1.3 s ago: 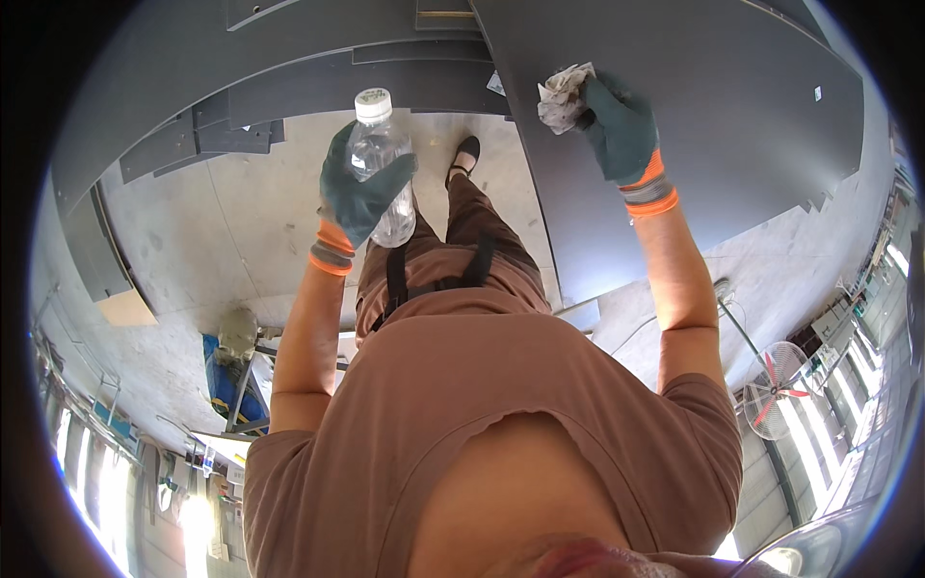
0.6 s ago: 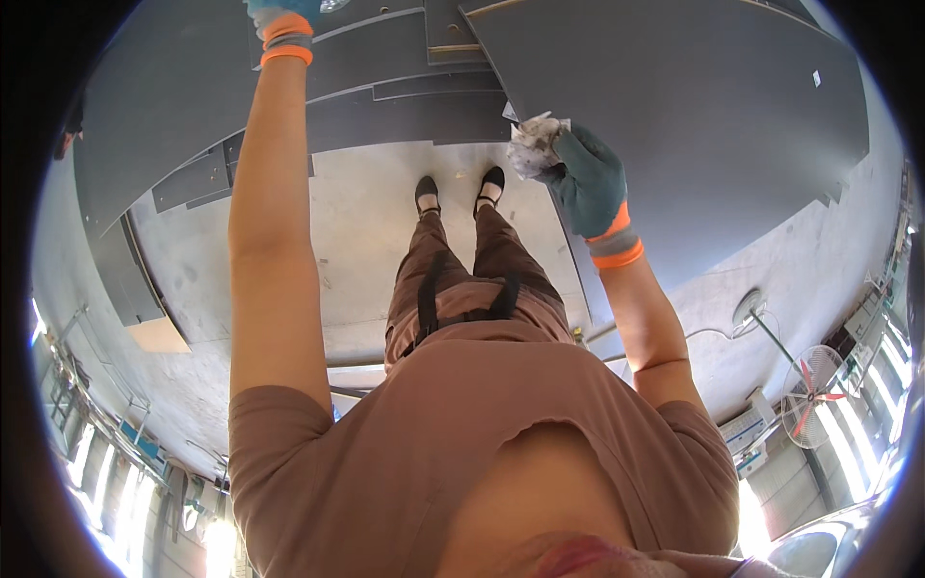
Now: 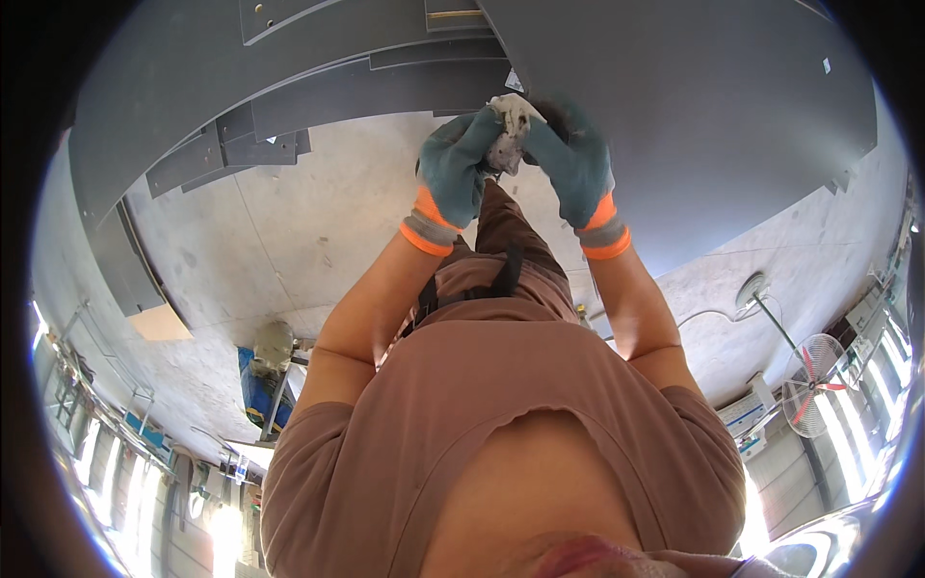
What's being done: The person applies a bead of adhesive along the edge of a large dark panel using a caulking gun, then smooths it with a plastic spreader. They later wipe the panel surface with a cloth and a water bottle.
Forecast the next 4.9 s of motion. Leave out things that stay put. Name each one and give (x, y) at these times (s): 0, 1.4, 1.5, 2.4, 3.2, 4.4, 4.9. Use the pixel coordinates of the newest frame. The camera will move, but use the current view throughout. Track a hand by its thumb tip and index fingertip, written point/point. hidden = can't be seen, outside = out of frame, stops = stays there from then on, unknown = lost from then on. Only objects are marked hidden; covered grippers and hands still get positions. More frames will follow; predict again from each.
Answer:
crumpled white cloth: (509, 130) (551, 100) (550, 100) (554, 93) (528, 41) (519, 23) (503, 5)
left hand: (484, 116)/(509, 118) (459, 150)/(470, 161) (453, 148)/(465, 161) (442, 139)/(453, 149) (433, 141)/(445, 147) (569, 152)/(567, 165) (569, 153)/(569, 162)
right hand: (531, 123)/(524, 107) (551, 112)/(563, 110) (551, 112)/(563, 109) (560, 98)/(567, 106) (526, 42)/(540, 53) (515, 28)/(544, 38) (510, 22)/(529, 26)

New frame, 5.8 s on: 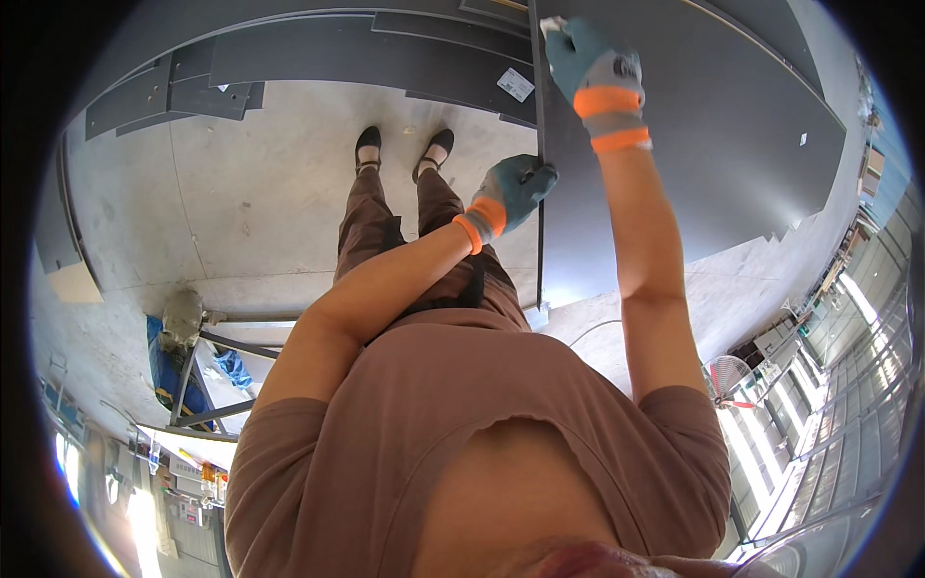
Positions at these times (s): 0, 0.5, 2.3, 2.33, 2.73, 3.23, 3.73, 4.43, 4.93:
crumpled white cloth: (552, 26) (559, 64) (555, 122) (556, 133) (584, 119) (565, 64) (547, 24) (548, 16) (551, 40)
left hand: (554, 172)/(549, 178) (556, 172)/(549, 176) (552, 180)/(548, 180) (551, 181)/(548, 180) (535, 193)/(537, 181) (554, 177)/(547, 176) stops
right hand: (551, 23)/(565, 37) (558, 62)/(571, 75) (554, 132)/(556, 126) (555, 145)/(556, 140) (578, 134)/(580, 138) (564, 72)/(566, 69) (545, 27)/(555, 31) (550, 25)/(561, 36) (548, 45)/(558, 57)

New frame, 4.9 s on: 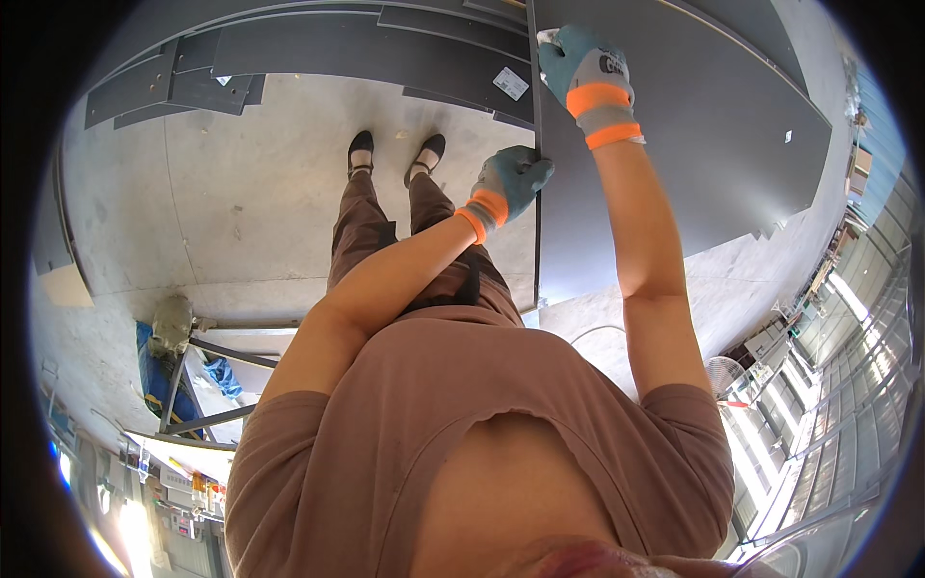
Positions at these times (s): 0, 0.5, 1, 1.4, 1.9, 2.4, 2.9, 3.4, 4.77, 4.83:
crumpled white cloth: (546, 38) (554, 124) (513, 124) (531, 7) (538, 64) (520, 84) (523, 17) (524, 61) (522, 130) (517, 134)
left hand: (551, 167)/(542, 167) (546, 166)/(541, 167) (508, 131)/(517, 122) (521, 31)/(520, 27) (532, 75)/(544, 66) (512, 100)/(519, 88) (523, 45)/(530, 33) (523, 77)/(529, 66) (518, 136)/(519, 134) (519, 169)/(514, 168)
right hand: (544, 42)/(553, 54) (556, 140)/(556, 145) (525, 143)/(524, 135) (606, 83)/(611, 76) (596, 80)/(602, 73) (597, 81)/(603, 74) (595, 81)/(600, 74) stops

